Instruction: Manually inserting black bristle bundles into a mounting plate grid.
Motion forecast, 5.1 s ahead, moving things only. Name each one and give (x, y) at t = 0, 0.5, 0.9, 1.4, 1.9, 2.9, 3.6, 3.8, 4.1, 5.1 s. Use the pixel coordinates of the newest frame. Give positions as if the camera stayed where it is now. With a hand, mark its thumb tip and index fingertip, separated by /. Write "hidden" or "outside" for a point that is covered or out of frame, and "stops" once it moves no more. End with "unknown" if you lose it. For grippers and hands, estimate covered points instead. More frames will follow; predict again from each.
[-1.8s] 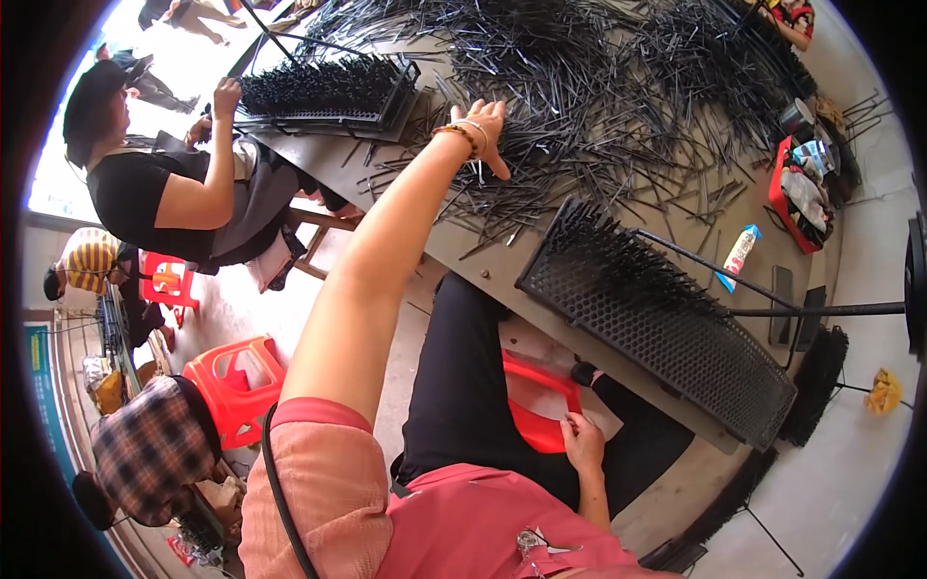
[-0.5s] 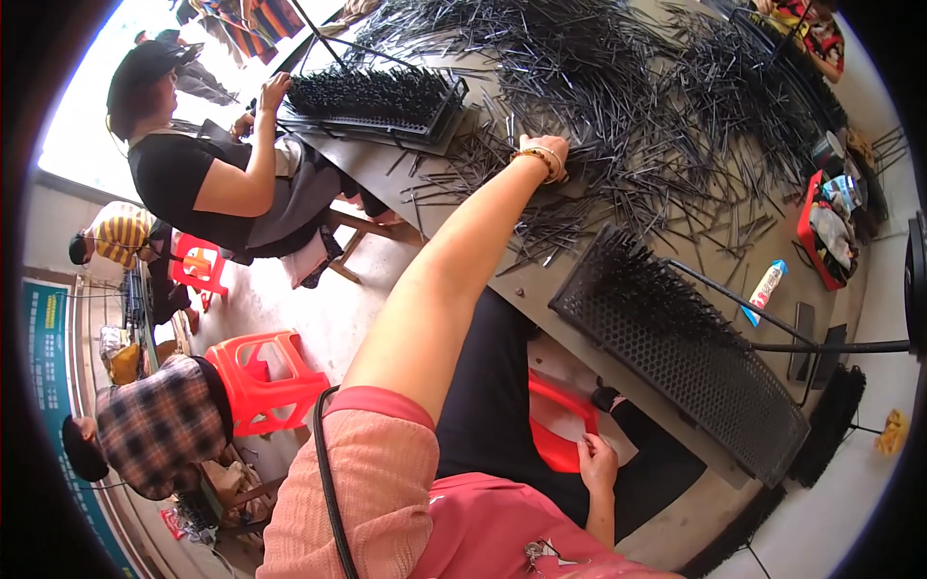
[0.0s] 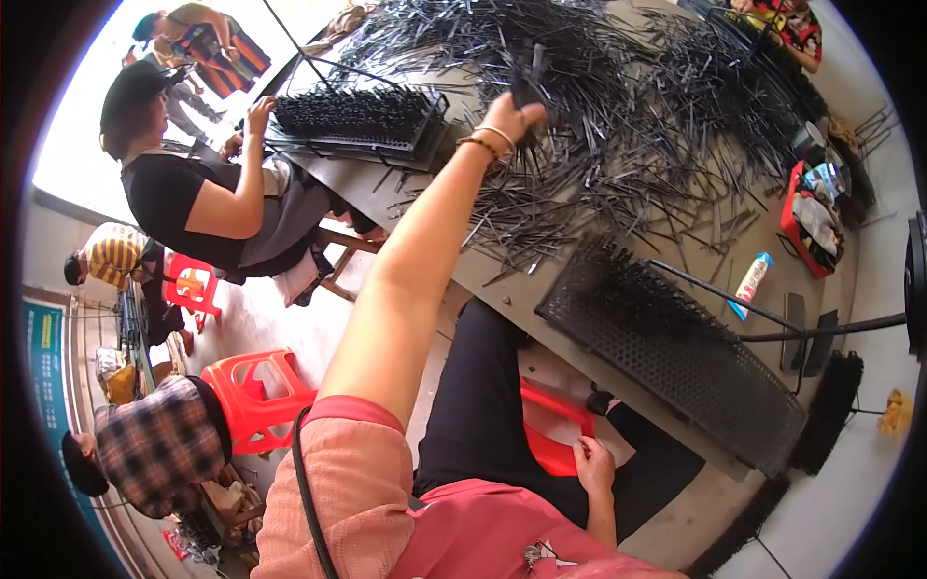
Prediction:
bundle of black bristles: (527, 93) (511, 146) (546, 133) (551, 140) (573, 143) (544, 144) (540, 142) (553, 159) (550, 145) (540, 132)
left hand: (543, 109)/(535, 112) (530, 134)/(512, 142) (567, 147)/(558, 137) (572, 149)/(557, 132) (592, 157)/(576, 135) (572, 132)/(570, 133) (555, 140)/(547, 135) (579, 164)/(559, 146) (572, 150)/(563, 146) (565, 123)/(563, 133)

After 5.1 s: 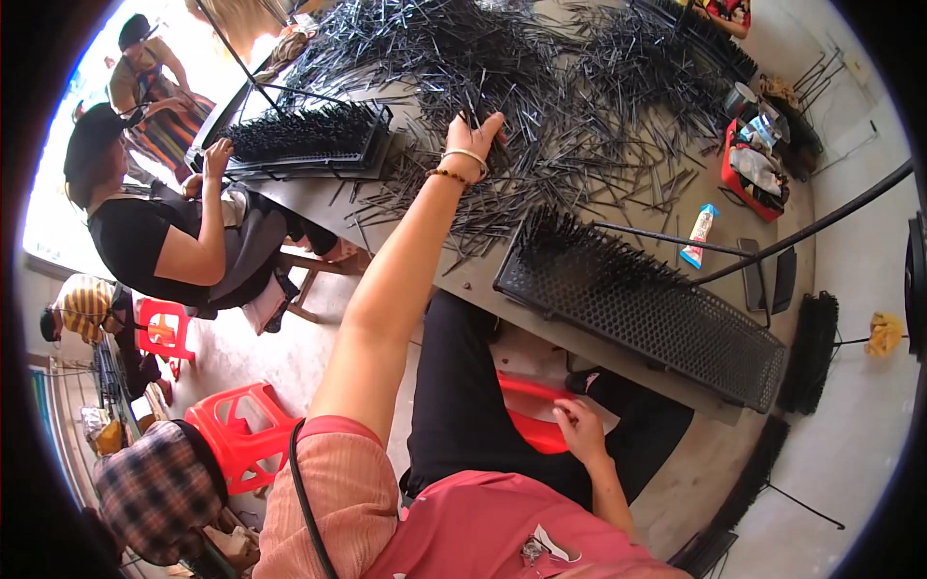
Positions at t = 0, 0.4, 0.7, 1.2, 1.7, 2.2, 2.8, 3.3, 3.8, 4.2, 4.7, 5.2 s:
bundle of black bristles: (478, 127) (469, 129) (494, 183) (582, 345) (613, 359) (608, 379) (605, 376) (608, 376) (609, 378) (613, 375) stops
single black bristle: hidden hidden hidden hidden (666, 392) (681, 274) (666, 273) (668, 275) (674, 270) (678, 276) (685, 263) (707, 284)
left hand: (500, 116)/(499, 125) (481, 97)/(485, 116) (504, 143)/(509, 160) (601, 340)/(602, 345) (629, 365)/(630, 368) (634, 381)/(626, 385) (628, 382)/(620, 375) (629, 382)/(625, 377) (634, 388)/(625, 381) stops
right hand: (557, 413)/(558, 404) (542, 309)/(540, 296) (552, 232)/(523, 235) (609, 373)/(601, 362) (690, 386)/(689, 378) (692, 272)/(701, 257) (672, 272)/(678, 264) (675, 275)/(679, 267) (681, 269)/(685, 263) (687, 278)/(689, 272) (692, 252)/(694, 249) (727, 280)/(728, 275)

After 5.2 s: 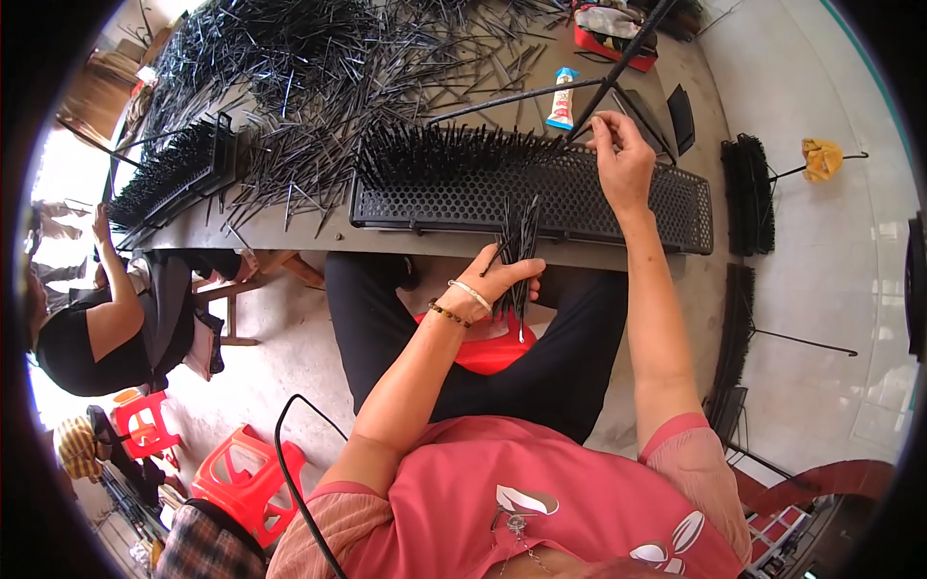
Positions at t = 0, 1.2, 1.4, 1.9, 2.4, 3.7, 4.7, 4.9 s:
single black bristle: hidden hidden (509, 241) (553, 133) (532, 138) (546, 144) (528, 137) (519, 136)
left hand: (541, 265)/(535, 263) (534, 267)/(534, 243) (541, 270)/(538, 265) (538, 269)/(532, 265) (535, 266)/(531, 261) (535, 270)/(533, 279) (533, 273)/(535, 261) (531, 273)/(535, 262)
right hand: (597, 123)/(598, 119) (508, 276)/(499, 261) (518, 223)/(516, 216) (565, 124)/(562, 121) (539, 136)/(539, 129) (561, 143)/(557, 135) (532, 135)/(538, 122) (524, 137)/(527, 124)

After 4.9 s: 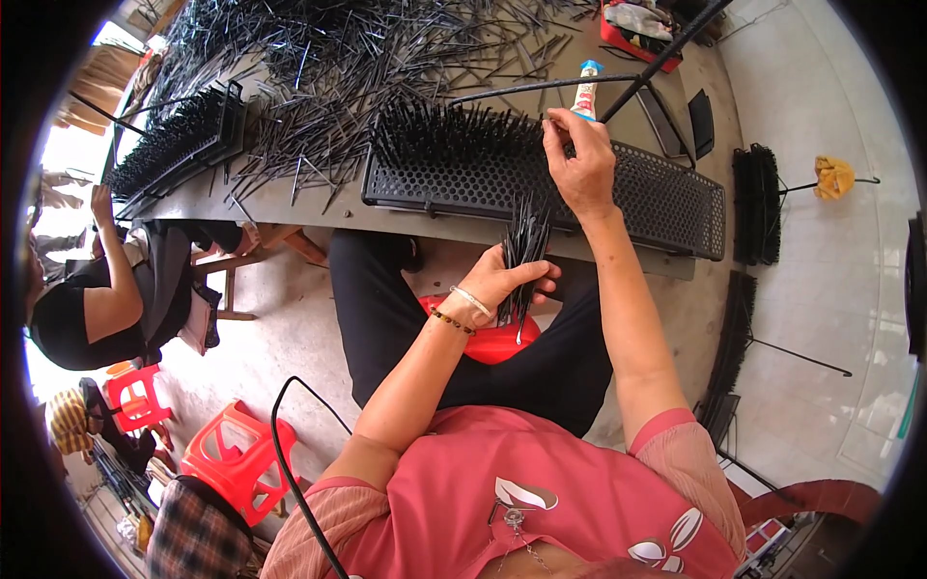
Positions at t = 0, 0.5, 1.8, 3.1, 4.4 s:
bundle of black bristles: (523, 259) (520, 257) (520, 255) (507, 257) (483, 259)
single black bristle: (543, 124) (528, 142) (542, 135) (519, 126) hidden
left hand: (545, 264)/(548, 254) (543, 261)/(547, 255) (540, 252)/(547, 250) (528, 261)/(533, 251) (505, 260)/(510, 262)
right hand: (549, 126)/(553, 113) (539, 143)/(539, 133) (551, 137)/(556, 123) (526, 127)/(530, 119) (521, 167)/(514, 173)

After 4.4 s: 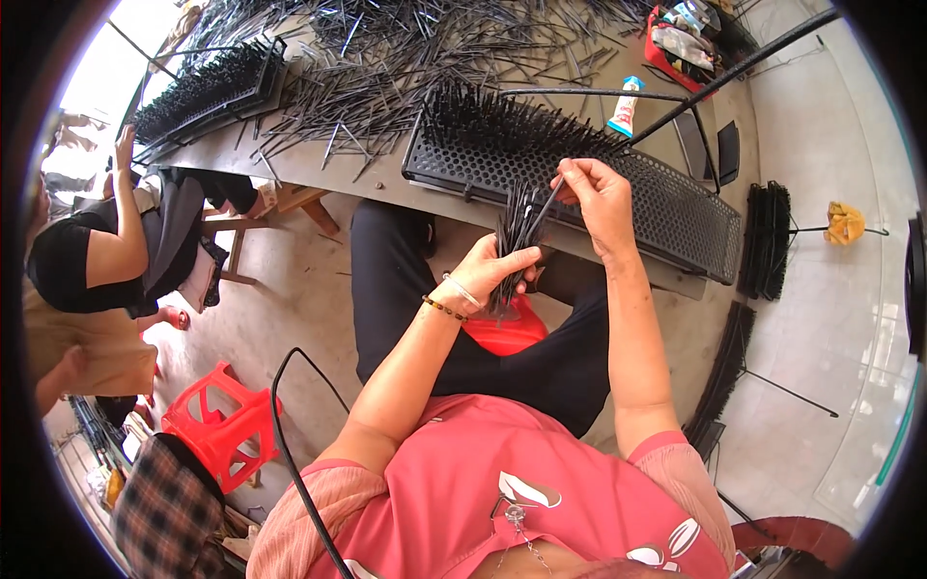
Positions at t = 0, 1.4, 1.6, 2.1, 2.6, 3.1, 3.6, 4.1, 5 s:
bundle of black bristles: (514, 248) (470, 248) (471, 249) (475, 250) (474, 252) (475, 251) (473, 250) (460, 250) (464, 251)
single black bristle: (545, 211) (434, 116) (430, 115) (428, 117) (425, 119) (420, 125) (418, 133) hidden hidden
left hand: (537, 252)/(540, 255) (492, 257)/(498, 254) (492, 257)/(498, 254) (494, 259)/(499, 258) (495, 260)/(496, 263) (496, 258)/(496, 263) (493, 258)/(494, 264) (479, 249)/(485, 251) (487, 254)/(488, 259)
right hand: (565, 165)/(557, 170) (437, 104)/(444, 100) (435, 104)/(440, 101) (432, 111)/(438, 102) (426, 117)/(433, 104) (422, 125)/(427, 118) (422, 134)/(421, 121) (466, 125)/(462, 105) (488, 167)/(483, 167)

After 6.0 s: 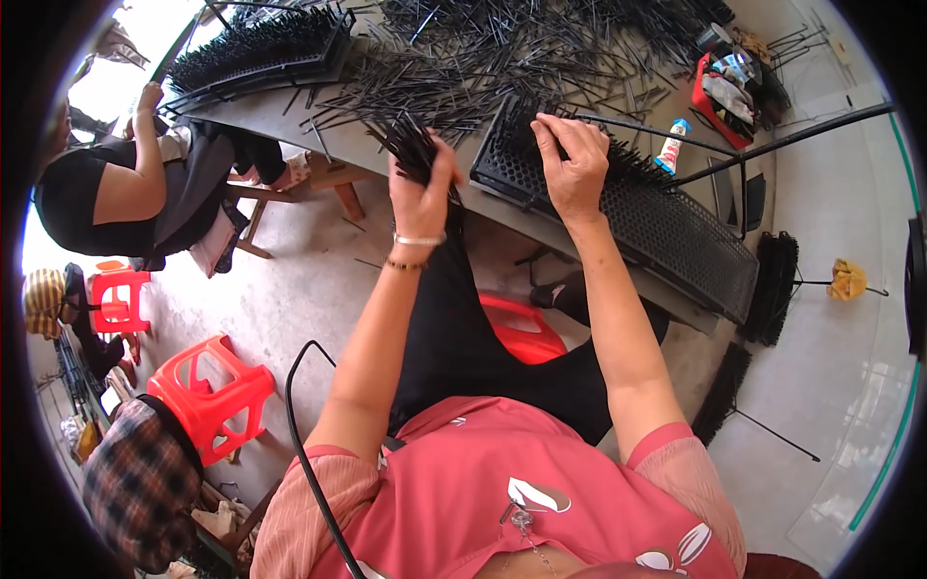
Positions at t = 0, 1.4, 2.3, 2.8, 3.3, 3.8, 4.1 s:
bundle of black bristles: (420, 162) (461, 219) (478, 233) (492, 234) (491, 248) (537, 275) (552, 290)
single black bristle: hidden hidden hidden (546, 260) (596, 242) (565, 257) (582, 269)
left hand: (446, 149)/(442, 145) (477, 193)/(491, 204) (478, 206)/(491, 207) (490, 205)/(494, 211) (502, 228)/(510, 231) (552, 268)/(559, 264) (572, 299)/(577, 295)
right hand: (538, 125)/(545, 118) (529, 141)/(531, 126) (526, 270)/(519, 254) (580, 271)/(570, 265) (628, 262)/(620, 257) (563, 312)/(571, 301) (595, 266)/(584, 264)

